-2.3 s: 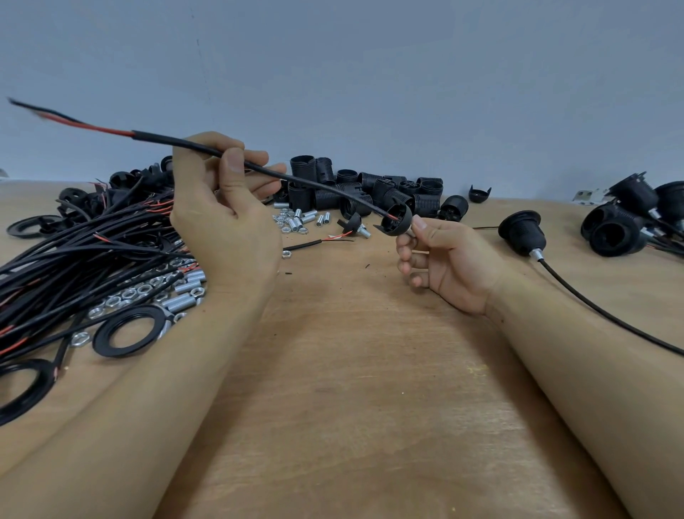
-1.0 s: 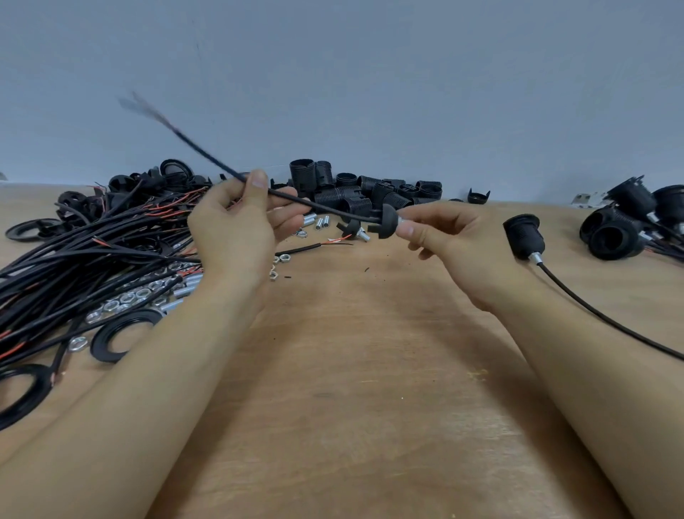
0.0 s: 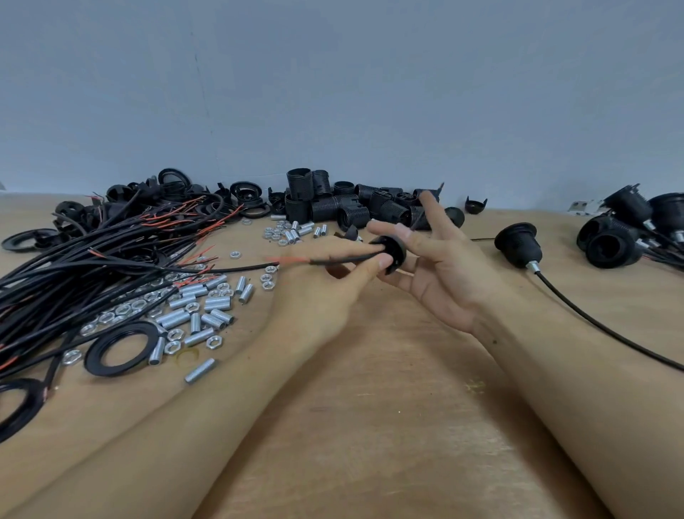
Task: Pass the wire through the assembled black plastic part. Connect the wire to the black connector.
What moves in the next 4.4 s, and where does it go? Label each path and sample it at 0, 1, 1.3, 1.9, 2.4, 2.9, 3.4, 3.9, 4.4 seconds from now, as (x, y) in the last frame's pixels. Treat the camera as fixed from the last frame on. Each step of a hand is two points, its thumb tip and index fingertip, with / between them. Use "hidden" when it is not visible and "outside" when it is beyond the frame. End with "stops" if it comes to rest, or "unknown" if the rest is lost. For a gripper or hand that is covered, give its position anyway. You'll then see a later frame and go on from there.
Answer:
black cable with red and black wire ends: (347, 258) (496, 279) (413, 273) (416, 269) (397, 279) (393, 257) (403, 291) (391, 256) (388, 264)
black cap with fitted metal stem: (390, 253) (419, 292) (428, 303) (432, 301) (410, 312) (406, 313) (407, 319) (398, 318) (395, 320)
black threaded socket body: hidden hidden hidden hidden (316, 254) (341, 258) (345, 267) stops
left hand: (383, 258)/(387, 247) (347, 237)/(351, 255) (365, 254)/(369, 268) (354, 220)/(353, 206) (335, 253)/(311, 236) (356, 274)/(348, 240) (358, 288)/(352, 249) (356, 285)/(352, 250) (355, 286)/(356, 257)
right hand: (395, 231)/(420, 192) (371, 255)/(363, 252) (402, 241)/(395, 232) (409, 239)/(412, 229) (372, 244)/(378, 243) (366, 239)/(371, 249) (369, 244)/(379, 256) (367, 254)/(377, 264) (365, 261)/(373, 270)

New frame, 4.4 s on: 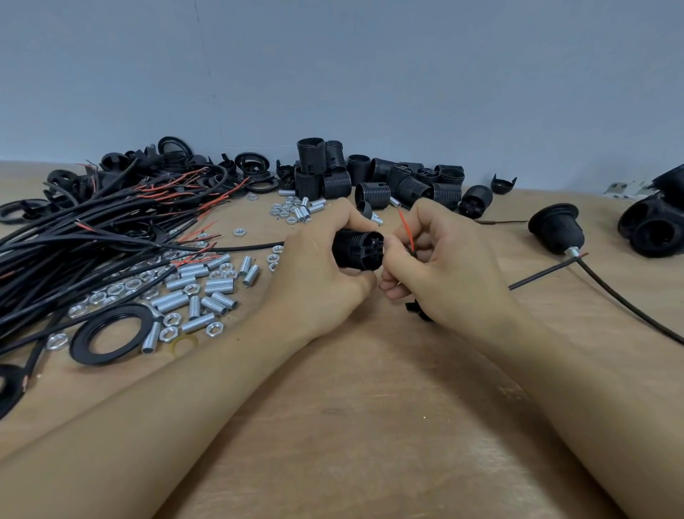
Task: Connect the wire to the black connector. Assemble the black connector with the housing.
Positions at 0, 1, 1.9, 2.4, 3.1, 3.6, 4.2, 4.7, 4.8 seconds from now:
black cable with red and black wire ends: (413, 246) (419, 250) (419, 270) (542, 279) (539, 290) (415, 282) (465, 313) (438, 290) (434, 289)
black cap with fitted metal stem: (419, 310) (433, 311) (427, 302) hidden hidden (443, 302) (393, 271) (392, 267) (388, 267)
black threaded socket body: (358, 249) (367, 270) (356, 244) (351, 247) (357, 266) (349, 261) (358, 254) stops
left hand: (374, 270)/(376, 237) (380, 288)/(402, 242) (371, 263)/(395, 209) (369, 265)/(382, 237) (361, 278)/(374, 255) (353, 277)/(362, 245) (357, 264)/(383, 221) (354, 258)/(360, 226) (355, 264)/(361, 229)
right hand: (386, 242)/(395, 252) (387, 247)/(401, 258) (394, 220)/(371, 208) (383, 224)/(374, 231) (370, 248)/(369, 257) (436, 345)/(414, 291) (396, 252)/(375, 237) (390, 232)/(376, 250) (386, 232)/(372, 248)

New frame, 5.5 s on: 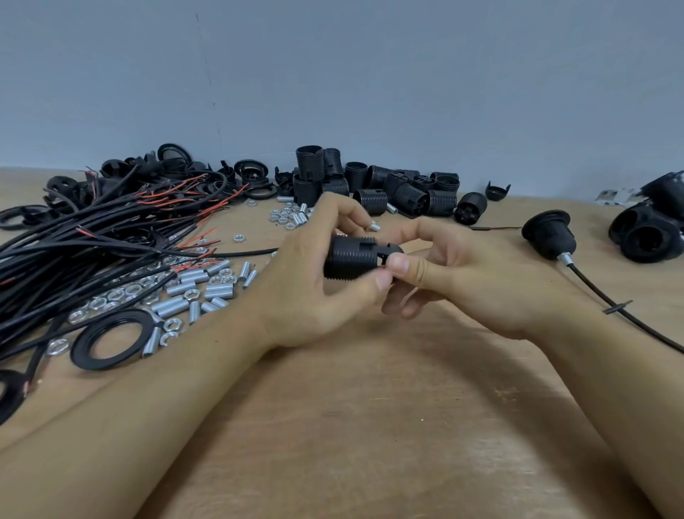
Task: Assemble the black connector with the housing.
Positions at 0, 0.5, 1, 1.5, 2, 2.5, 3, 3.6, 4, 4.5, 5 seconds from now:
black cable with red and black wire ends: (454, 298) (472, 295) hidden (558, 311) (413, 271) hidden hidden hidden hidden hidden hidden
black cap with fitted metal stem: (391, 256) (384, 265) (378, 272) (370, 269) (375, 272) (377, 269) (374, 275) (391, 247) (411, 241) (404, 243) (408, 232)
black threaded socket body: (351, 258) (347, 258) (346, 265) (337, 268) (349, 271) (344, 264) (341, 271) (358, 239) (375, 234) (369, 240) (376, 226)
black plastic ring: (112, 339) (112, 339) (112, 339) (112, 339) (112, 339) (112, 339) (196, 295) (317, 231) (347, 224) (340, 241) (354, 249)
left hand: (382, 265)/(373, 226) (322, 189)/(356, 226) (319, 201)/(355, 226) (316, 200)/(357, 226) (326, 195)/(360, 237) (237, 264)/(219, 243) (226, 275)/(242, 247) (330, 211)/(322, 191) (340, 225)/(347, 233) (333, 206)/(356, 222) (343, 215)/(352, 213)
right hand: (383, 262)/(376, 254) (385, 247)/(382, 266) (376, 252)/(374, 265) (350, 287)/(351, 270) (343, 302)/(341, 257) (350, 285)/(349, 249) (347, 287)/(347, 253) (358, 261)/(368, 229) (375, 262)/(386, 224) (392, 250)/(381, 220) (375, 251)/(385, 203)

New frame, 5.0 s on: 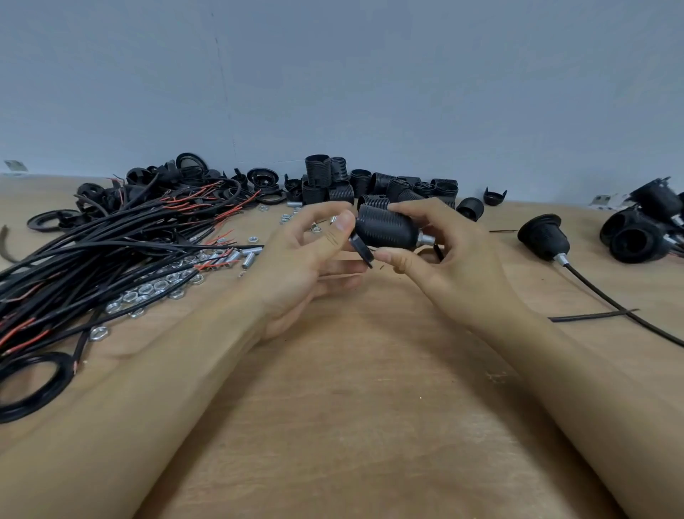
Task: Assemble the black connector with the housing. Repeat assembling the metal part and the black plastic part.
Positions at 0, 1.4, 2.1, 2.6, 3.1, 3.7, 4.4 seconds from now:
black cable with red and black wire ends: (582, 317) (586, 310) outside (682, 373) (604, 328) stops
black cap with fitted metal stem: (407, 232) (408, 244) (494, 224) hidden hidden (518, 248) (518, 248)
black threaded socket body: (379, 227) (380, 239) (477, 217) (492, 236) (498, 237) (506, 238) (506, 238)
black plastic ring: (360, 247) (363, 237) (466, 212) (487, 232) (493, 231) (500, 230) (500, 230)
left hand: (350, 218)/(358, 217) (293, 173)/(330, 202) (342, 213)/(356, 230) (351, 236)/(357, 244) (300, 244)/(305, 247) (297, 257)/(298, 249) (296, 249)/(299, 250)
right hand: (378, 250)/(387, 207) (385, 245)/(379, 232) (469, 212)/(496, 233) (500, 238)/(520, 240) (474, 234)/(471, 236) (404, 244)/(402, 231) (397, 249)/(391, 240)

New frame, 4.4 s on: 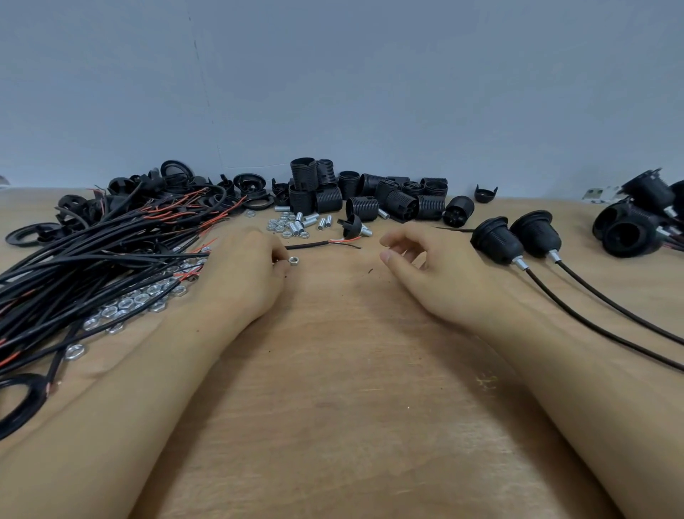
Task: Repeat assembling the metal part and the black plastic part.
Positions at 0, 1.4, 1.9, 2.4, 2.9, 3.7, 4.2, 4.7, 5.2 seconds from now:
threaded metal tube: hidden (337, 275) (337, 275) (354, 275) (357, 232) (354, 240) (359, 234) (356, 238) (352, 241)
metal hex nut: hidden hidden hidden hidden (342, 238) (344, 242) (357, 236) (358, 240) (358, 242)
left hand: (282, 255)/(285, 257) (307, 262)/(313, 259) (302, 272)/(315, 266) (315, 281)/(328, 274) (339, 242)/(337, 234) (333, 253)/(338, 226) (313, 268)/(342, 209) (293, 247)/(322, 204) (324, 267)/(347, 212)
right hand: (383, 252)/(378, 243) (360, 265)/(343, 242) (361, 277)/(359, 266) (362, 279)/(363, 278) (361, 246)/(368, 236) (365, 239)/(362, 246) (372, 232)/(367, 243) (372, 234)/(367, 244) (368, 238)/(366, 248)

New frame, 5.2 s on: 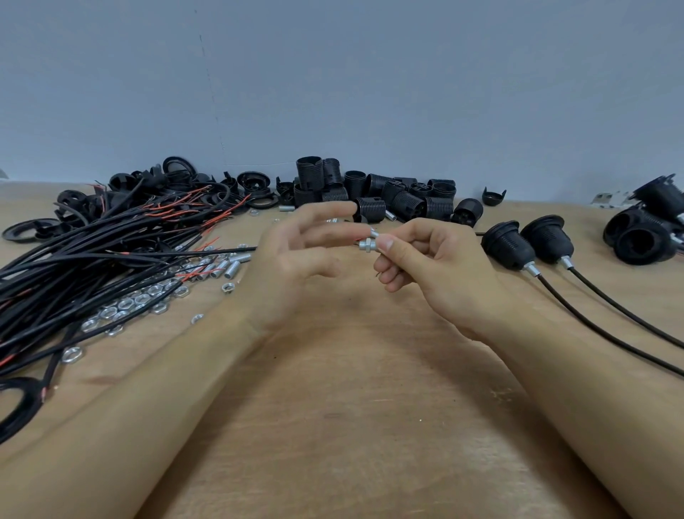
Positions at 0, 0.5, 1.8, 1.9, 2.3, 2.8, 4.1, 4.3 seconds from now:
threaded metal tube: (368, 245) (366, 255) (369, 253) (371, 250) (375, 249) (365, 256) (375, 232) (379, 235)
metal hex nut: (369, 245) (367, 256) (366, 265) (368, 262) (370, 264) (369, 269) (377, 240) (379, 244)
left hand: (334, 271)/(357, 213) (327, 264)/(352, 220) (363, 265)/(355, 266) (361, 259)/(347, 267) (292, 219)/(289, 224) (240, 218)/(194, 208) (354, 242)/(358, 246) (350, 238)/(358, 241)
right hand: (379, 240)/(376, 252) (378, 250)/(373, 259) (370, 252)/(367, 278) (372, 251)/(370, 276) (376, 250)/(375, 277) (371, 255)/(371, 279) (385, 239)/(384, 242) (384, 253)/(381, 243)

